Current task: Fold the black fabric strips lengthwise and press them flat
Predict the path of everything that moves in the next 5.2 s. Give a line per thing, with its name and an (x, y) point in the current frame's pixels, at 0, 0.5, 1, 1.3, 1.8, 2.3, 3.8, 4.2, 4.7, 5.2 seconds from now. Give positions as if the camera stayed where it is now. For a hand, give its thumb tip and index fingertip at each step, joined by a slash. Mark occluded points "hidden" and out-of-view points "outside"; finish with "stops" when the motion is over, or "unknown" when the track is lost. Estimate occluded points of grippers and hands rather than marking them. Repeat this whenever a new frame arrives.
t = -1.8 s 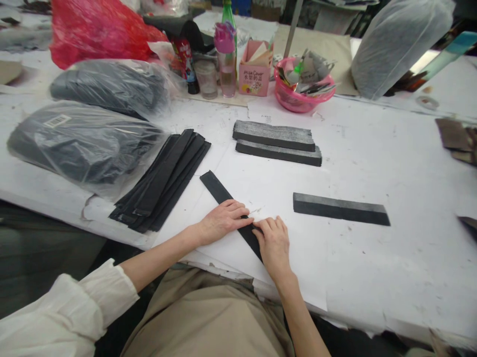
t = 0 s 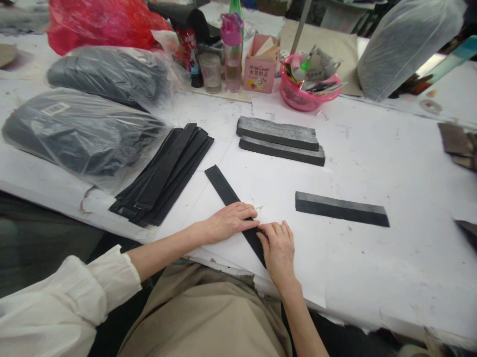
black fabric strip: (239, 216) (239, 216) (237, 210) (236, 211) (236, 210) (233, 201) stops

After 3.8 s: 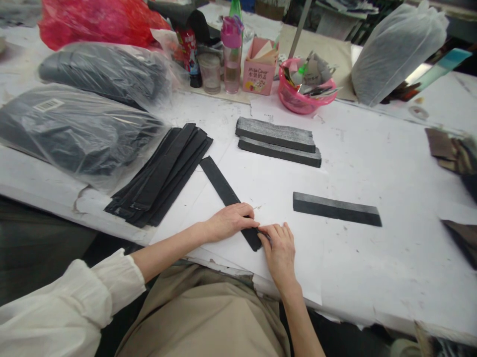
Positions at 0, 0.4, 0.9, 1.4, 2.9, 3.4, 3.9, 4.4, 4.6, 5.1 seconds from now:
left hand: (255, 226)/(256, 226) (253, 228)/(257, 228) (253, 229)/(260, 229) (254, 233)/(260, 232) (246, 234)/(255, 232) (246, 234)/(255, 233) (247, 235)/(254, 233) stops

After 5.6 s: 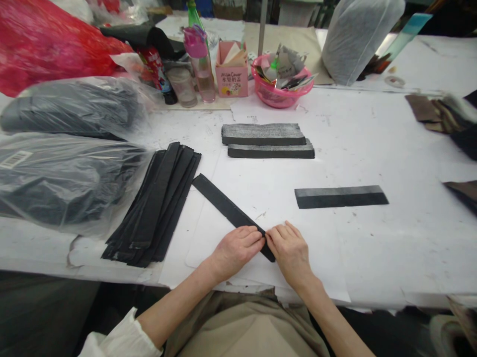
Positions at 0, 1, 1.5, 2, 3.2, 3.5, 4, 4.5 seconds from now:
left hand: (260, 246)/(265, 243) (260, 246)/(264, 243) (260, 245)/(265, 242) (259, 245)/(264, 242) (255, 242)/(270, 229) (254, 242)/(269, 231) (253, 243)/(267, 231) (260, 240)/(265, 230)

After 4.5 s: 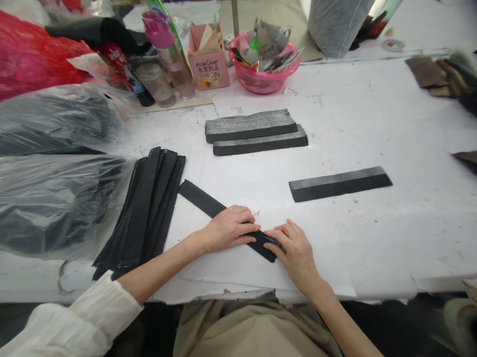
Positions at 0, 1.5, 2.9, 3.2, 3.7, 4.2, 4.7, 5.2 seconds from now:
left hand: (255, 241)/(260, 230) (255, 238)/(262, 236) (260, 242)/(265, 237) (261, 241)/(266, 239) (259, 241)/(271, 237) (260, 242)/(272, 239) (260, 242)/(274, 240) (258, 243)/(275, 242)
right hand: (267, 242)/(266, 235) (268, 241)/(266, 237) (273, 245)/(269, 240) (273, 246)/(270, 242) (277, 248)/(274, 243) (276, 250)/(275, 244) (278, 251)/(276, 246) (292, 255)/(277, 244)

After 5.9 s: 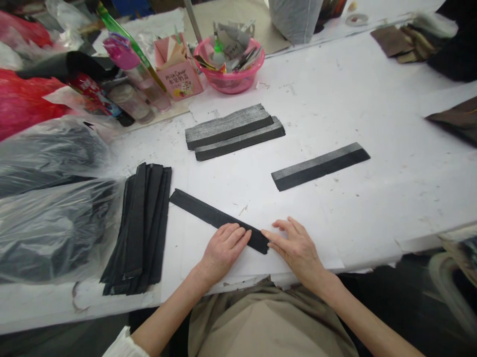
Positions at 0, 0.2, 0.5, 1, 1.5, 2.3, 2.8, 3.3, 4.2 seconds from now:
left hand: (242, 241)/(250, 234) (243, 241)/(252, 232) (243, 242)/(251, 233) (244, 240)/(250, 233) (239, 238)/(247, 226) (209, 220)/(201, 200) (193, 204)/(183, 190) (194, 204)/(182, 190) (211, 241)/(212, 239)
right hand: (272, 240)/(264, 231) (269, 241)/(259, 231) (268, 239)/(261, 232) (257, 234)/(251, 227) (258, 235)/(252, 235) (254, 243)/(248, 224) (266, 252)/(261, 232) (276, 252)/(270, 240) (252, 250)/(263, 250)

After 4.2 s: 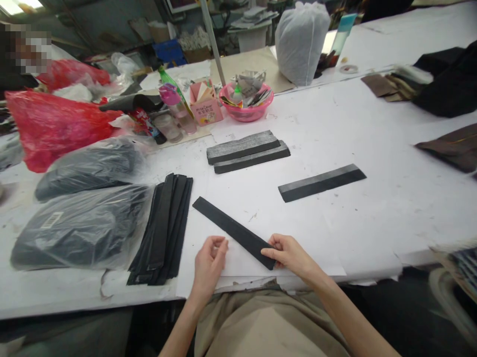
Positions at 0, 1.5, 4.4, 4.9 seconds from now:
black fabric strip: (233, 230) (234, 246) (220, 234) (220, 234)
left hand: (226, 240)/(226, 241) (259, 272)/(260, 284) unknown
right hand: (261, 250)/(271, 252) (259, 261)/(265, 271) unknown

